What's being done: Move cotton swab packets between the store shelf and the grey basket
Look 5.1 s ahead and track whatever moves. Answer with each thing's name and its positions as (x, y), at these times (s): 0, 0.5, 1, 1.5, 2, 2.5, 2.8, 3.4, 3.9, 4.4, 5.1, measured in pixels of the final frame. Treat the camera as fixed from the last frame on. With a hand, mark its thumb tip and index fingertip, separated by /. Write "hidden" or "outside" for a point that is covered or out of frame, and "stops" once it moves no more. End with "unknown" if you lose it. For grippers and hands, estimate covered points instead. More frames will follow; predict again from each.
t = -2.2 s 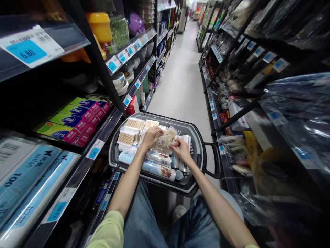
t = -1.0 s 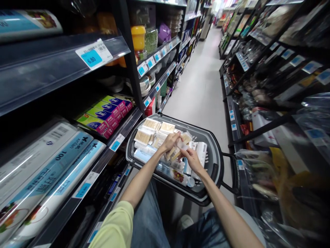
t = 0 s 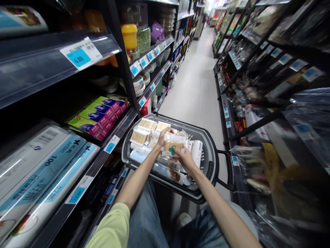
cotton swab packet with green clover: (174, 145) (198, 138) (197, 136) (193, 136) (171, 146) (188, 134) (186, 137) (193, 136) (188, 137) (203, 135) (181, 137)
cotton swab packet with green clover: hidden (167, 144) (166, 143) (160, 139) (160, 142) (176, 134) (177, 134) (179, 134) (176, 135) (171, 128) (179, 136)
right hand: (174, 147)/(174, 143) (200, 137)/(199, 136) (198, 136)/(198, 135) (195, 136)/(194, 135) (171, 147)/(169, 145) (188, 137)/(189, 133) (188, 139)/(187, 137) (195, 136)/(196, 135) (190, 137)/(192, 138) (205, 135)/(206, 137) (191, 136)/(186, 136)

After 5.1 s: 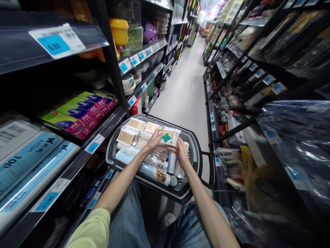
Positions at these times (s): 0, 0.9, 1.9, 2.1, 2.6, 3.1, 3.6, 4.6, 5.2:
cotton swab packet with green clover: (169, 138) (171, 141) (189, 137) (187, 139) (167, 145) (169, 142) (175, 140) stops
left hand: (165, 132)/(164, 130) (163, 134)/(170, 138) (160, 145)/(164, 146) (162, 139)/(164, 141) unknown
right hand: (177, 138)/(173, 138) (163, 147)/(167, 140) (183, 137)/(186, 136) (183, 138)/(183, 137) (164, 149)/(164, 143) (165, 145)/(167, 139) (171, 141)/(172, 136) (168, 145)/(178, 136) (168, 145)/(173, 138)

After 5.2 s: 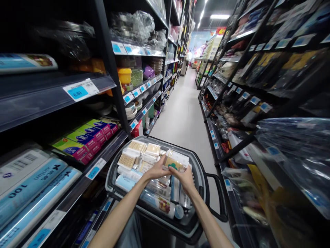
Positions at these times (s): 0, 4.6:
left hand: (175, 174)/(173, 155) (117, 114)/(123, 114)
right hand: (170, 167)/(174, 159) (154, 197)/(154, 197)

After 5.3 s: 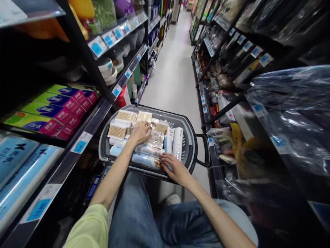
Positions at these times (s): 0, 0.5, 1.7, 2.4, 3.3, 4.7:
cotton swab packet with green clover: (154, 137) (151, 139) (145, 137) (169, 138) (173, 136) (172, 137)
cotton swab packet with green clover: hidden hidden (136, 136) (157, 138) stops
left hand: (150, 130)/(152, 130) (146, 134)/(149, 135) (135, 121)/(134, 130) (152, 124)/(162, 131) (157, 133)/(157, 127) (160, 135)/(156, 127)
right hand: (163, 165)/(159, 164) (158, 158)/(157, 159) (151, 157)/(152, 149) (165, 141)/(168, 140) (174, 139)/(174, 139) (173, 137)/(173, 136)

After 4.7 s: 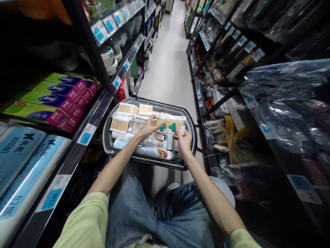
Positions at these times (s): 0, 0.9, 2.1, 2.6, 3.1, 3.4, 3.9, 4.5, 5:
cotton swab packet with green clover: (175, 127) (169, 131) (178, 129) (176, 129) (177, 130) (162, 138) (187, 127) (170, 128) (185, 131)
left hand: (164, 125)/(159, 118) (165, 129)/(166, 124) (148, 124)/(155, 124) (146, 119)/(144, 115) (149, 122)/(146, 115) (154, 125)/(155, 120) (158, 116)/(165, 124) (163, 127)/(167, 132) (154, 127)/(159, 123)
right hand: (177, 126)/(176, 127) (167, 132)/(167, 129) (176, 129)/(179, 126) (176, 128)/(177, 126) (177, 128)/(179, 125) (171, 129)/(166, 130) (177, 131)/(185, 127) (162, 137)/(167, 129) (181, 129)/(185, 128)

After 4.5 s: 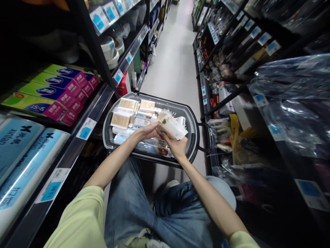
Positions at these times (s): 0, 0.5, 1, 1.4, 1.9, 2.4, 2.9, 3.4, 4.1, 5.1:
cotton swab packet with green clover: (172, 125) (187, 129) (183, 129) (181, 130) (187, 129) (180, 129) (175, 130) (171, 134) (183, 126) (173, 131)
cotton swab packet with green clover: hidden (160, 127) (159, 127) (161, 127) (167, 138) (168, 131) (167, 137) (167, 138) hidden hidden
left hand: (164, 124)/(169, 129) (155, 124)/(160, 119) (154, 122)/(157, 124) (163, 125)/(159, 125) (164, 140)/(170, 125) (166, 130)/(163, 116) (167, 133)/(166, 119) (167, 134)/(167, 122) (162, 114)/(171, 128) (170, 125)/(173, 124)
right hand: (163, 135)/(169, 126) (183, 126)/(187, 125) (179, 128)/(183, 126) (178, 128)/(181, 126) (182, 127)/(186, 126) (176, 126)/(173, 124) (171, 133)/(173, 126) (175, 129)/(170, 127) (173, 131)/(183, 126) (167, 135)/(173, 127)

